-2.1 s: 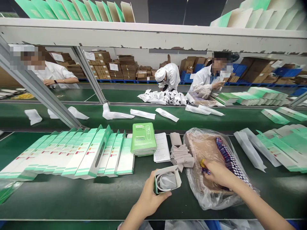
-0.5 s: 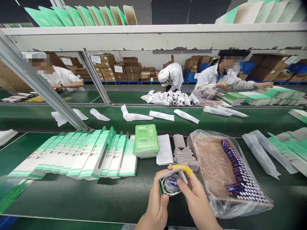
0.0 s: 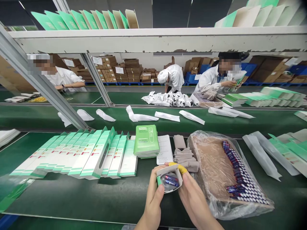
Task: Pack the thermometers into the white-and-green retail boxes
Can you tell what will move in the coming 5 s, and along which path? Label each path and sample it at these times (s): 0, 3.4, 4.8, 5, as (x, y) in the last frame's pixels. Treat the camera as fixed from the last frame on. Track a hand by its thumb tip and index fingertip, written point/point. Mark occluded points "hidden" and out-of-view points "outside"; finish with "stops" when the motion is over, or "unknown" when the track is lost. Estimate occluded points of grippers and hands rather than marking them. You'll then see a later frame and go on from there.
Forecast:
white-and-green retail box: (170, 179) (203, 115) stops
green instruction booklet: (146, 139) (146, 139) (154, 178) (149, 180)
white paper leaflet: (165, 149) (165, 149) (163, 167) (161, 172)
right hand: (183, 173)/(171, 166) (161, 127)/(162, 127) (173, 189)/(161, 182) (175, 179)/(168, 167)

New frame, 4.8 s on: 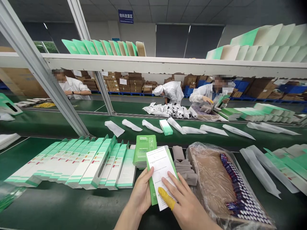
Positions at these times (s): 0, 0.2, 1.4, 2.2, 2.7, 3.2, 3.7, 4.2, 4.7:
green instruction booklet: (153, 188) (148, 191) (158, 196) hidden hidden hidden (194, 216) (202, 223) (185, 211)
white paper leaflet: (162, 177) (160, 183) (170, 217) hidden hidden hidden (192, 213) (189, 210) (173, 229)
grey fabric pouch: hidden hidden (171, 192) hidden hidden hidden (193, 224) (187, 222) (162, 192)
thermometer in white plastic sleeve: (152, 127) (152, 127) (152, 127) (166, 123) (182, 125) (201, 171) (191, 190) (177, 184) (171, 202)
left hand: (155, 167)/(157, 161) (154, 172)/(154, 166) (163, 181)/(165, 176) unknown
right hand: (172, 201)/(160, 193) (174, 190)/(167, 177) (170, 183)/(166, 172) (165, 125)/(166, 122) (175, 122)/(176, 120) (183, 151)/(182, 153) (179, 160)/(184, 160) (174, 183)/(172, 164) (173, 188)/(172, 169)

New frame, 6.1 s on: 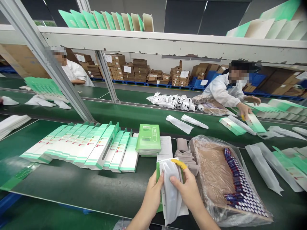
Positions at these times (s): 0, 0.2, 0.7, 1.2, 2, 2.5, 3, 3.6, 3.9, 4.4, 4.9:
green instruction booklet: (159, 185) (158, 185) (159, 179) (161, 177) (162, 176) (180, 174) (178, 176) (177, 177) (177, 171) (168, 173) (161, 195)
white paper leaflet: (181, 206) (180, 208) (180, 209) (180, 208) (171, 198) (170, 193) hidden hidden hidden hidden hidden
thermometer in white plastic sleeve: (171, 190) (170, 190) (170, 193) (171, 191) (168, 174) (180, 178) (180, 193) (179, 189) (184, 171) (174, 171) (171, 185)
left hand: (165, 170)/(166, 164) (165, 170)/(166, 164) (166, 171)/(168, 164) (167, 174)/(171, 166) (172, 181)/(161, 159) (167, 199)/(164, 169) (164, 198)/(174, 191) (165, 205)/(172, 194) (174, 199)/(172, 166) (168, 186)/(165, 163) (167, 196)/(168, 169)
right hand: (170, 176)/(173, 161) (168, 178)/(172, 164) (169, 175)/(171, 165) (168, 177)/(170, 164) (172, 173)/(168, 162) (189, 158)/(179, 157) (187, 161)/(180, 159) (184, 161)/(180, 158) (177, 166)/(180, 160) (164, 178)/(171, 164) (163, 190)/(165, 173)

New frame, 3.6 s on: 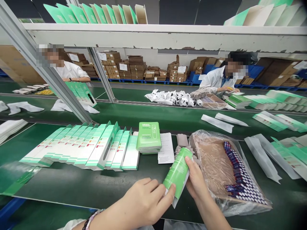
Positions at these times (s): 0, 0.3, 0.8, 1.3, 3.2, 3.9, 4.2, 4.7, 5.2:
white-and-green retail box: hidden hidden hidden hidden (151, 202) (163, 208) (167, 209) (167, 204) (167, 188)
green instruction booklet: (178, 172) (178, 166) (169, 170) (164, 191) (178, 191) (182, 163) (180, 165) (170, 172) hidden
thermometer in white plastic sleeve: (181, 184) (185, 166) (175, 167) (173, 180) (190, 184) (191, 166) (188, 169) (177, 168) (168, 186)
left hand: (168, 201)/(174, 189) (176, 194)/(173, 163) (170, 181)/(166, 159) (170, 192)/(169, 166) outside/(162, 189) (151, 219)/(172, 190) (157, 222)/(175, 194) (172, 209)/(170, 180) (173, 199)/(168, 178)
right hand: (185, 156)/(181, 154) (178, 162)/(181, 156) (166, 175)/(172, 160) (165, 186)/(167, 169) (187, 183)/(175, 173) (187, 156)/(179, 147) (184, 154)/(176, 147) (170, 182)/(170, 157) (170, 197)/(165, 174)

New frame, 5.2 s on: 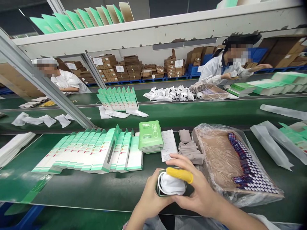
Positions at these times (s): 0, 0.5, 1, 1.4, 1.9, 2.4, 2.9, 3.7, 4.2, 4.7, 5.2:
white-and-green retail box: (170, 185) (172, 188) (176, 182) (172, 180) (169, 177) (168, 171) (172, 173) (171, 172) (198, 114) (207, 103) (215, 104)
thermometer in white plastic sleeve: (171, 183) (166, 189) (166, 184) (169, 182) (168, 180) hidden hidden hidden hidden hidden hidden
left hand: (177, 195)/(171, 175) (175, 197)/(169, 177) (175, 189)/(168, 173) (177, 188)/(170, 171) (181, 190)/(173, 167) (167, 180)/(170, 166) (174, 206)/(171, 186) (171, 190)/(174, 188) (141, 181)/(140, 169) (147, 165)/(145, 157) (142, 135)/(137, 129)
right hand: (173, 194)/(166, 172) (187, 199)/(179, 183) (239, 177)/(234, 174) (234, 169)/(230, 167) (187, 189)/(173, 187) (187, 172)/(177, 163) (185, 180)/(178, 170) (184, 186)/(174, 179) (215, 120)/(224, 114) (206, 104)/(209, 103) (169, 158)/(166, 155)

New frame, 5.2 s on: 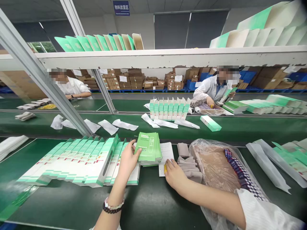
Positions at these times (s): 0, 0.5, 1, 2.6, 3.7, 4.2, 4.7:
green instruction booklet: (146, 146) (149, 174) (158, 183) (159, 188) hidden (172, 188) outside
white paper leaflet: (166, 158) (192, 155) (169, 184) (173, 209) hidden (156, 182) outside
grey fabric pouch: hidden hidden hidden (173, 189) hidden (161, 191) outside
thermometer in white plastic sleeve: (125, 125) (125, 125) (125, 125) (125, 125) (159, 126) (179, 143) (189, 205)
left hand: (141, 147)/(137, 140) (140, 179)/(140, 164) (163, 179)/(158, 168) (171, 192)/(163, 174) unknown
right hand: (166, 174)/(164, 170) (209, 167)/(209, 153) (181, 210)/(171, 198) (171, 179)/(166, 172) (150, 125)/(152, 123) (179, 116)/(184, 123) (182, 161)/(182, 168)

